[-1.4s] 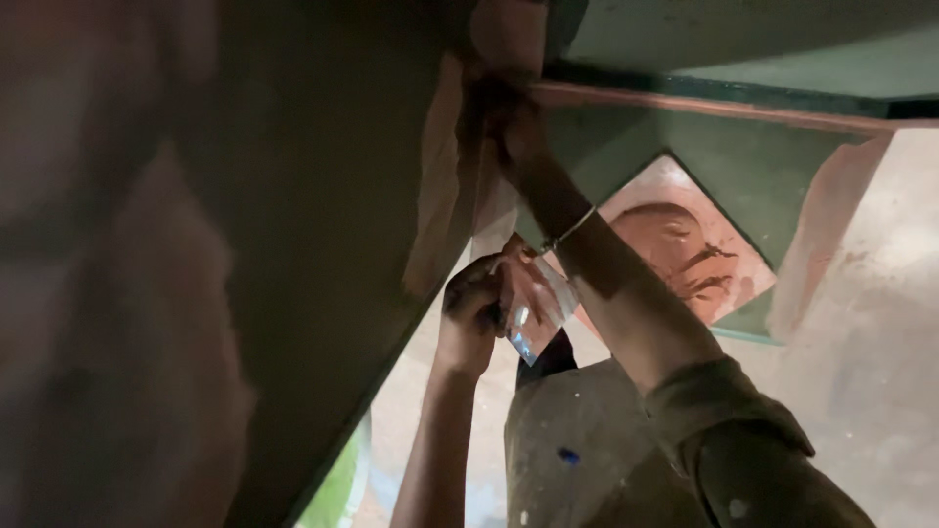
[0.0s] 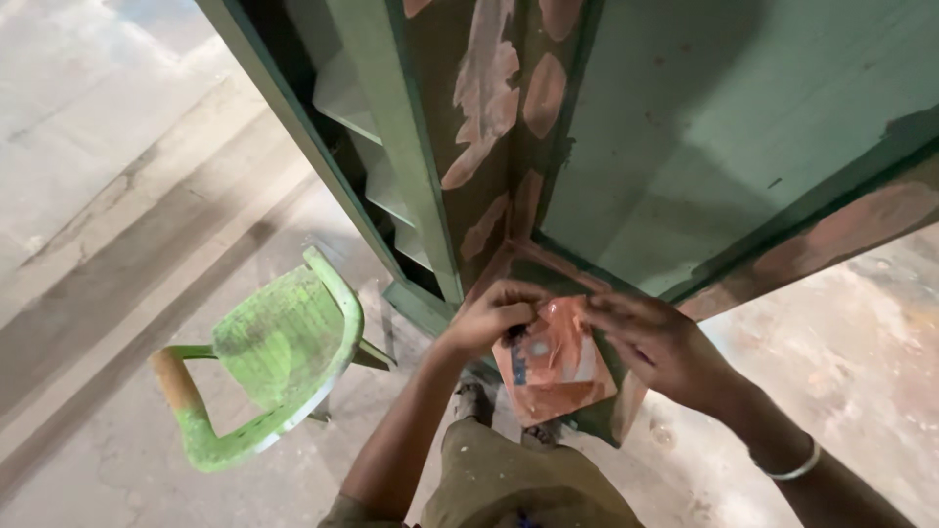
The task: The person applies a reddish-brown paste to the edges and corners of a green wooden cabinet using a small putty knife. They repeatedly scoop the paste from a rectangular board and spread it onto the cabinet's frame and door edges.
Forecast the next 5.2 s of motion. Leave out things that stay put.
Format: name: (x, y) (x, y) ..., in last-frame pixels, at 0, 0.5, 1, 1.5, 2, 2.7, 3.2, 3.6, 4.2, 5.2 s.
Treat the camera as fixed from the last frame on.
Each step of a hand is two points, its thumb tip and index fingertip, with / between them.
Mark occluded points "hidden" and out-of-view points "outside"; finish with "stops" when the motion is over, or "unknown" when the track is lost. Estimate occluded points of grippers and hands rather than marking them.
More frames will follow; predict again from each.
paste-covered metal putty knife: (553, 345) (512, 222) (532, 178) (538, 185) (528, 238) (570, 321) (511, 280) (529, 260) (541, 252) (534, 320)
left hand: (531, 313)/(552, 307) (485, 212)/(494, 210) (498, 159)/(513, 150) (503, 171)/(515, 165) (497, 215)/(529, 195) (549, 285)/(572, 281) (489, 259)/(499, 262) (505, 247)/(513, 247) (510, 239)/(523, 236) (514, 299)/(544, 284)
right hand: (618, 352)/(581, 313) (575, 207)/(549, 180) outside outside (571, 204)/(527, 167) (623, 303)/(593, 263) (573, 297)/(555, 283) (514, 219)/(508, 213) (504, 227)/(504, 221) (600, 289)/(546, 258)

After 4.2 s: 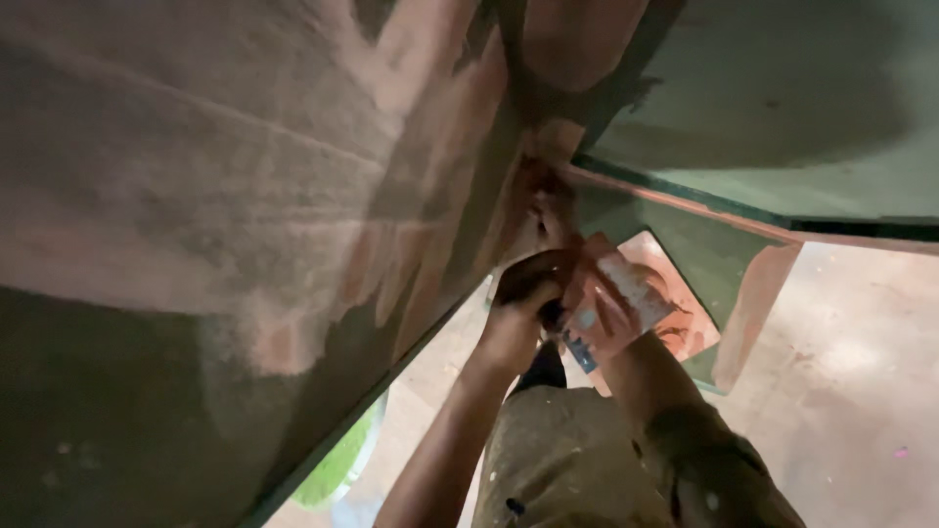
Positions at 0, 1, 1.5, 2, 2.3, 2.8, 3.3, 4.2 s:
paste-covered metal putty knife: (610, 304) outside outside outside (574, 431) (583, 404) (609, 434) outside
left hand: (551, 288)/(570, 269) outside/(651, 518) outside outside (493, 427)/(516, 389) (478, 385)/(516, 339) (505, 413)/(549, 376) outside
right hand: (527, 177)/(524, 161) outside outside outside outside unknown

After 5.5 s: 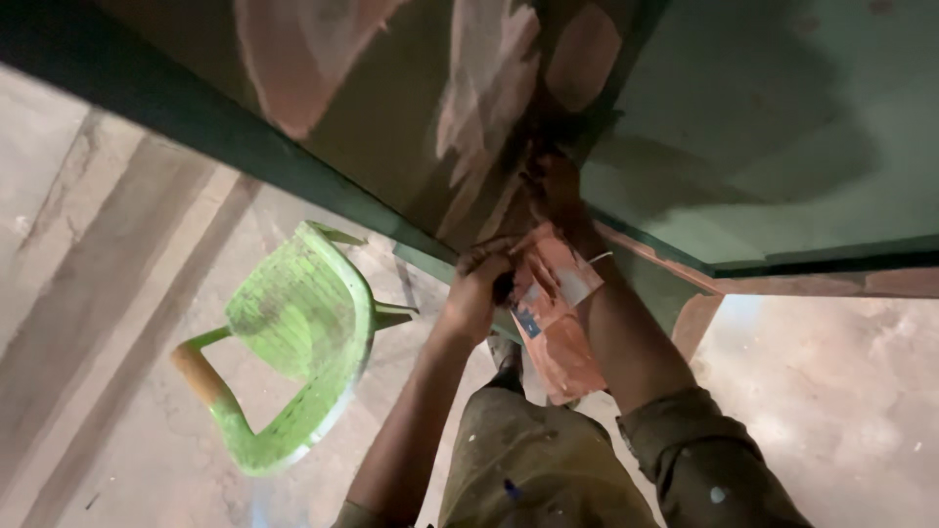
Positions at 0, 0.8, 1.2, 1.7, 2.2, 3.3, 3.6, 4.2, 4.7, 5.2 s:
paste-covered metal putty knife: (552, 279) (533, 307) (531, 344) (634, 457) (641, 432) (540, 279) (558, 283) (534, 315) (611, 407) (615, 390)
left hand: (507, 262)/(524, 248) (492, 286)/(512, 270) (491, 326)/(519, 299) (596, 410)/(638, 393) (612, 377)/(636, 361) (488, 262)/(509, 246) (503, 261)/(523, 261) (485, 302)/(506, 279) (575, 377)/(620, 352) (588, 350)/(611, 339)
right hand: (537, 154)/(532, 137) (539, 121)/(539, 124) (586, 233)/(560, 184) (715, 526)/(680, 468) (698, 481)/(646, 385) (551, 81)/(586, 52) outside (551, 171)/(559, 142) (714, 450)/(681, 417) (699, 404)/(656, 371)

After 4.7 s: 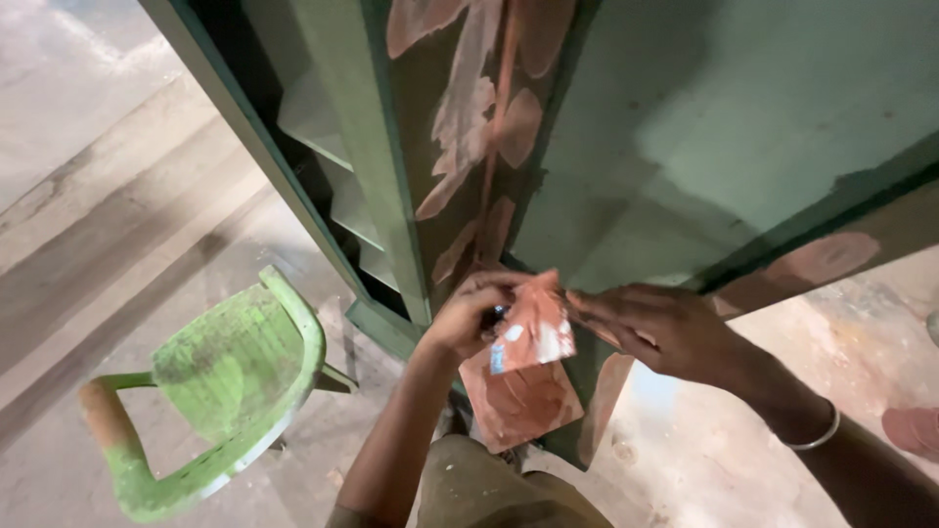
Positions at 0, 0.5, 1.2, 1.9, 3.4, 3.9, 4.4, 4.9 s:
paste-covered metal putty knife: (533, 327) (538, 342) (483, 280) (498, 303) (539, 185) (522, 172) (492, 179) (499, 254)
left hand: (508, 301)/(539, 285) (518, 306)/(535, 304) (447, 264)/(461, 253) (472, 274)/(507, 254) (502, 158)/(532, 155) (491, 135)/(531, 119) (460, 147)/(496, 130) (466, 237)/(490, 221)
right hand: (598, 334)/(573, 292) (596, 340)/(564, 311) (497, 159)/(492, 160) (546, 285)/(507, 230) (615, 193)/(589, 134) outside outside (501, 47)/outside

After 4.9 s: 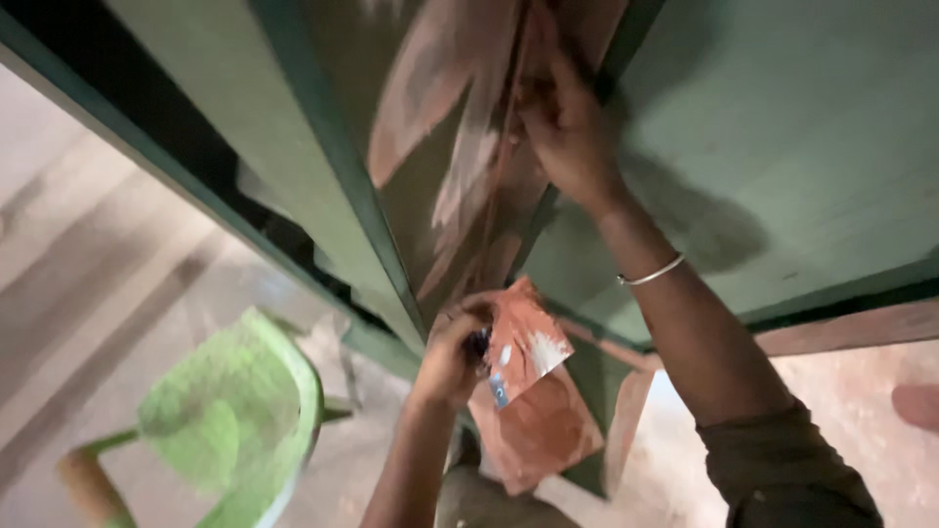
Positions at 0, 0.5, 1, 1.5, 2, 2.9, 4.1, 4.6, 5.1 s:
paste-covered metal putty knife: (525, 343) (502, 352) (484, 360) (484, 373) (477, 374) (462, 374) (493, 418) (482, 385) (467, 381)
left hand: (484, 325)/(511, 301) (472, 340)/(486, 322) (466, 347)/(480, 341) (469, 359)/(481, 350) (462, 354)/(476, 352) (450, 359)/(465, 354) (479, 391)/(496, 384) (465, 368)/(478, 360) (451, 364)/(464, 360)
right hand: (516, 95)/(536, 23) (483, 274)/(485, 246) (504, 334)/(500, 302) (514, 342)/(513, 335) (454, 320)/(463, 307) (468, 302)/(461, 306) (531, 410)/(514, 376) (478, 326)/(480, 312) (469, 319)/(469, 325)

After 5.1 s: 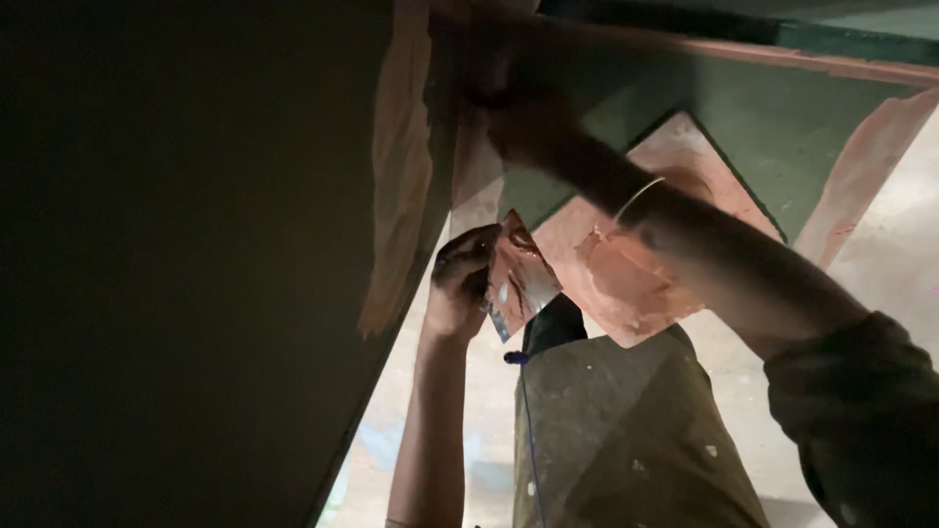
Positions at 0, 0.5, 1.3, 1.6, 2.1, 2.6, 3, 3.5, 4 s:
paste-covered metal putty knife: (519, 277) (510, 289) (531, 304) (539, 298) (544, 265) (558, 206) (549, 213) (545, 263) (619, 511)
left hand: (478, 259)/(501, 229) (471, 274)/(493, 242) (492, 281)/(518, 256) (504, 274)/(525, 252) (507, 244)/(532, 222) (503, 186)/(521, 158) (493, 190)/(500, 175) (494, 242)/(518, 218) (549, 483)/(585, 437)
right hand: (487, 105)/(492, 114) (480, 126)/(469, 104) (573, 119)/(538, 83) unknown

